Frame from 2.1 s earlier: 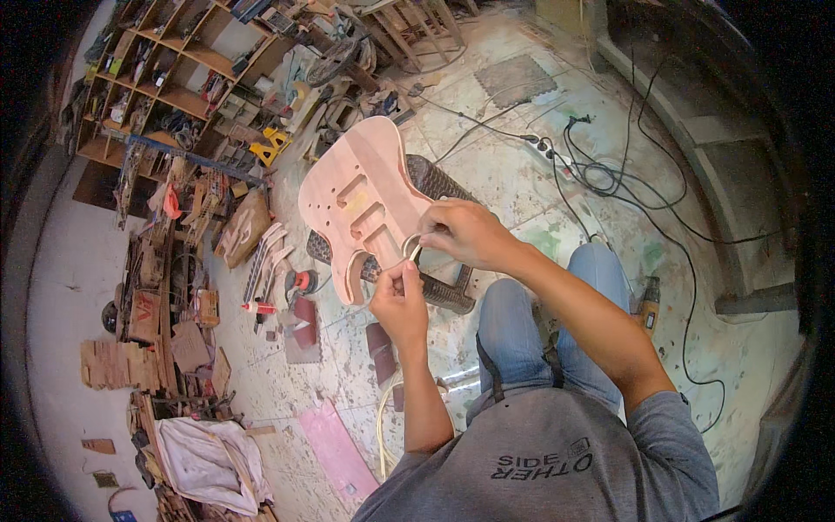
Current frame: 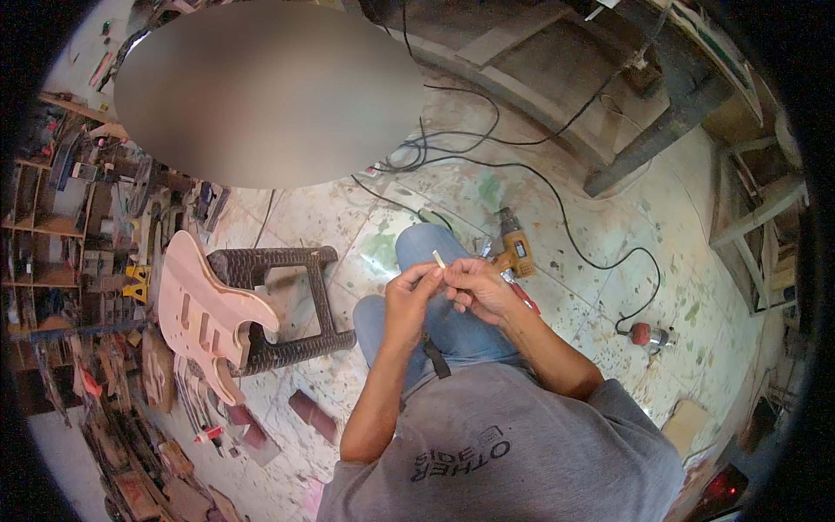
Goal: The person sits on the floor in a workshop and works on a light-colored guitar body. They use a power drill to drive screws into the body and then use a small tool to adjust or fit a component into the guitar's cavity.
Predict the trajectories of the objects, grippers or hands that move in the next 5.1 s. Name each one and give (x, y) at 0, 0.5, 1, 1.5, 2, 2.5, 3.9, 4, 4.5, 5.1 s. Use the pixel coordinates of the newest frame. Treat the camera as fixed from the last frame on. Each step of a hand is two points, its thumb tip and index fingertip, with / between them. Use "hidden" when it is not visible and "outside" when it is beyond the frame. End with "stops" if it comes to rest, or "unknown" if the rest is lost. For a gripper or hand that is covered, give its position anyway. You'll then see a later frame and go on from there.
short cream binding strip: (438, 260) (402, 255) (360, 264) (365, 232) (342, 198) (334, 192) (337, 195) (336, 195) (337, 196) (343, 195)
yellow-orange heat gun: (515, 245) (517, 247) (522, 237) (552, 173) (489, 197) (464, 201) (460, 191) (459, 192) (460, 189) (457, 180)
left hand: (435, 269)/(444, 267) (403, 264)/(410, 266) (366, 279)/(367, 275) (362, 247)/(361, 242) (341, 214)/(331, 220) (338, 209)/(323, 221) (337, 210)/(327, 221) (339, 209)/(328, 221) (338, 210)/(327, 221) (346, 211)/(333, 221)
right hand: (447, 269)/(448, 279) (499, 266)/(497, 277) (502, 243)/(497, 251) (527, 212)/(536, 198) (463, 237)/(467, 233) (447, 247)/(458, 241) (446, 238)/(453, 231) (445, 238)/(452, 229) (445, 235)/(452, 228) (443, 227)/(450, 219)

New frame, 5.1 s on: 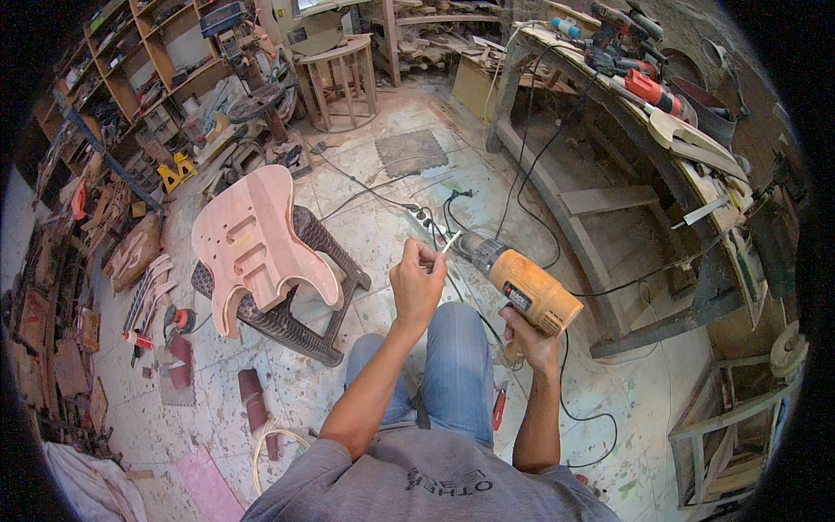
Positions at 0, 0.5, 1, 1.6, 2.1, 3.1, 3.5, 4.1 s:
short cream binding strip: (449, 244) (447, 245) (447, 245) (446, 245) (448, 246) (439, 264) (422, 326) (287, 288)
yellow-orange heat gun: (527, 286) (527, 286) (527, 287) (525, 288) (525, 287) (549, 326) (528, 377) hidden
left hand: (441, 257)/(428, 257) (440, 257)/(427, 257) (439, 257)/(426, 257) (439, 258)/(426, 258) (440, 257)/(426, 258) (427, 276)/(421, 271) (398, 336)/(397, 326) (283, 310)/(279, 303)
right hand: (503, 312)/(509, 310) (502, 314)/(508, 310) (503, 313)/(509, 309) (502, 312)/(509, 308) (502, 314)/(509, 308) (544, 328)/(534, 325) (535, 371)/(517, 372) (408, 265)/(409, 254)

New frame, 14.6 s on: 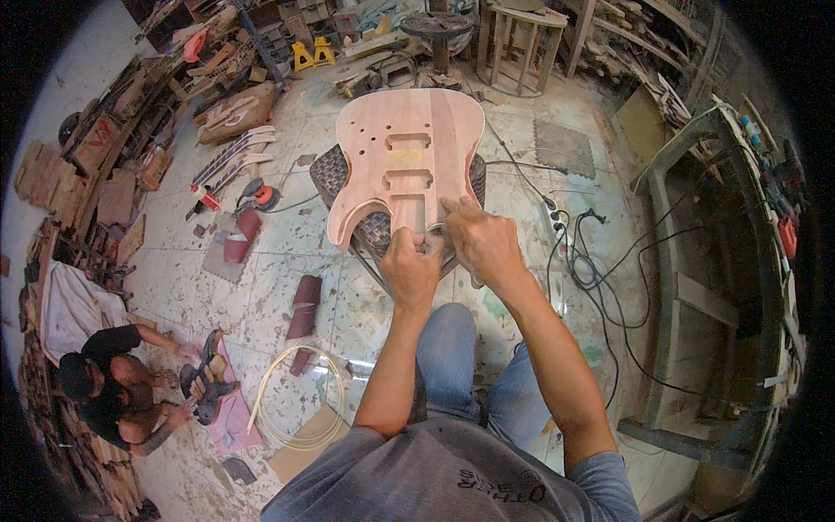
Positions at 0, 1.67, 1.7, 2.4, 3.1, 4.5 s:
right hand: (455, 230)/(454, 223) (452, 240)/(449, 230) (452, 240)/(449, 230) (457, 229)/(459, 219) (454, 231)/(450, 203) (450, 232)/(451, 212)

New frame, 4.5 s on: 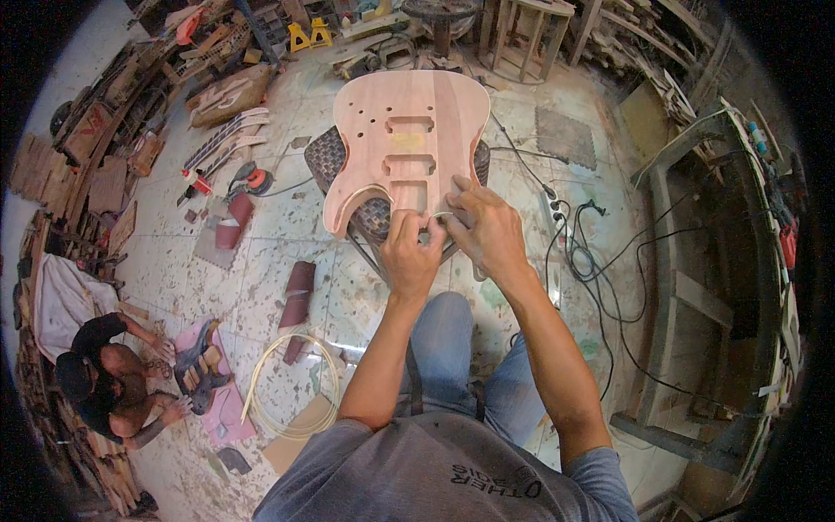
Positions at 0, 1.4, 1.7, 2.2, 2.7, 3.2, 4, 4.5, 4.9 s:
short cream binding strip: (441, 215) (423, 218) (423, 218) (422, 218) (421, 218) (422, 219) (424, 218) (421, 216) (423, 211)
left hand: (431, 221)/(423, 222) (421, 223)/(412, 225) (415, 224)/(410, 229) (413, 223)/(408, 230) (414, 222)/(409, 230) (415, 221)/(408, 229) (416, 218)/(411, 229) (413, 225)/(406, 225) (412, 225)/(407, 223)
right hand: (453, 222)/(454, 201) (444, 212)/(449, 202) (446, 212)/(449, 204) (445, 211)/(450, 207) (445, 212)/(450, 208) (443, 210)/(449, 209) (444, 207)/(451, 208) (443, 210)/(448, 203) (456, 207)/(459, 195)

